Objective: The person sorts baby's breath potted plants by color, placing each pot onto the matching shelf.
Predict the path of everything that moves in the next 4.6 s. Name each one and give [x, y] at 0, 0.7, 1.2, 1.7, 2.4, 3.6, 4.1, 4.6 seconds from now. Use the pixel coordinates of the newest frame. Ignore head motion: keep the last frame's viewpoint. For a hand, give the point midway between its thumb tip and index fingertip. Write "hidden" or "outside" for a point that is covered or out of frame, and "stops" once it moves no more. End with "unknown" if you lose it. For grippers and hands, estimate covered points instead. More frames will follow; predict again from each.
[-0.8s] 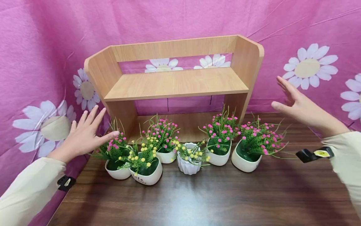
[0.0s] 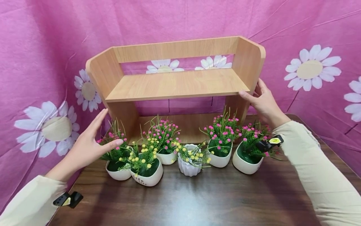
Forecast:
pink baby's breath plant in white pot: [117, 161] [117, 161] [117, 161] [116, 159] [115, 159] [102, 149] [93, 128] [93, 103]
left hand: [115, 125] [80, 146] [83, 159] [111, 166] [117, 167] [105, 159] [97, 140] [98, 113]

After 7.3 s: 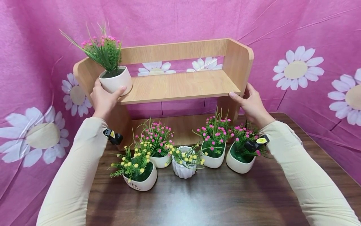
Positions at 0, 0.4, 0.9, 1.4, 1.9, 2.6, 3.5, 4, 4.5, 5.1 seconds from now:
left hand: [114, 80] [114, 80] [113, 80] [109, 83] [113, 93] [103, 120] [121, 162] [129, 170] stops

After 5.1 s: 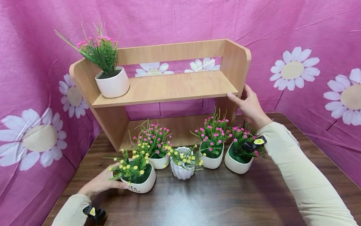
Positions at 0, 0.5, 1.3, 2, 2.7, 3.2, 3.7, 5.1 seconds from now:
yellow baby's breath plant in lettered white pot: [136, 172] [129, 172] [111, 149] [122, 133] [129, 130] [128, 131] [129, 133] [135, 126]
left hand: [127, 176] [118, 178] [112, 159] [124, 141] [128, 140] [127, 141] [127, 146] [133, 136]

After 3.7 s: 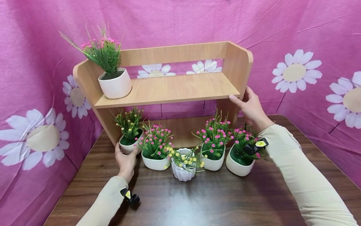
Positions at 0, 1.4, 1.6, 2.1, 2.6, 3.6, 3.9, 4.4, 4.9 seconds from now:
yellow baby's breath plant in lettered white pot: [130, 134] [136, 127] [136, 126] stops
left hand: [129, 147] [135, 137] [135, 136] [136, 134] [136, 134] [139, 151] [144, 155] [150, 156] [148, 157]

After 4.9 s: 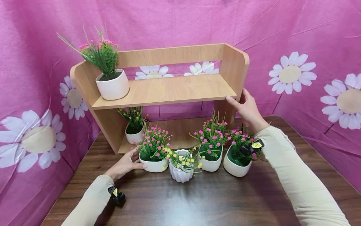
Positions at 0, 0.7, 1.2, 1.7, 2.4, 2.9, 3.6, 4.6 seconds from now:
pink baby's breath plant in white pot: [153, 151] [148, 153] [138, 153] [128, 148] [119, 139] [114, 128] [116, 98] [129, 75]
left hand: [146, 158] [142, 159] [131, 160] [122, 156] [113, 149] [112, 138] [116, 112] [133, 86]

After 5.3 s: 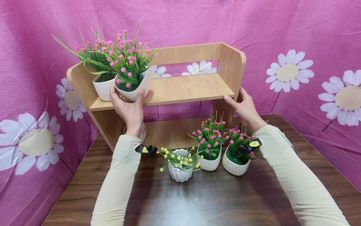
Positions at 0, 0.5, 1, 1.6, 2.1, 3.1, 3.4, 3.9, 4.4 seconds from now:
pink baby's breath plant in white pot: [131, 73] [135, 72] [135, 71] [139, 71] [143, 70] stops
left hand: [131, 84] [135, 86] [137, 87] [138, 81] [144, 80] [139, 84] [135, 90] [132, 107] [148, 139]

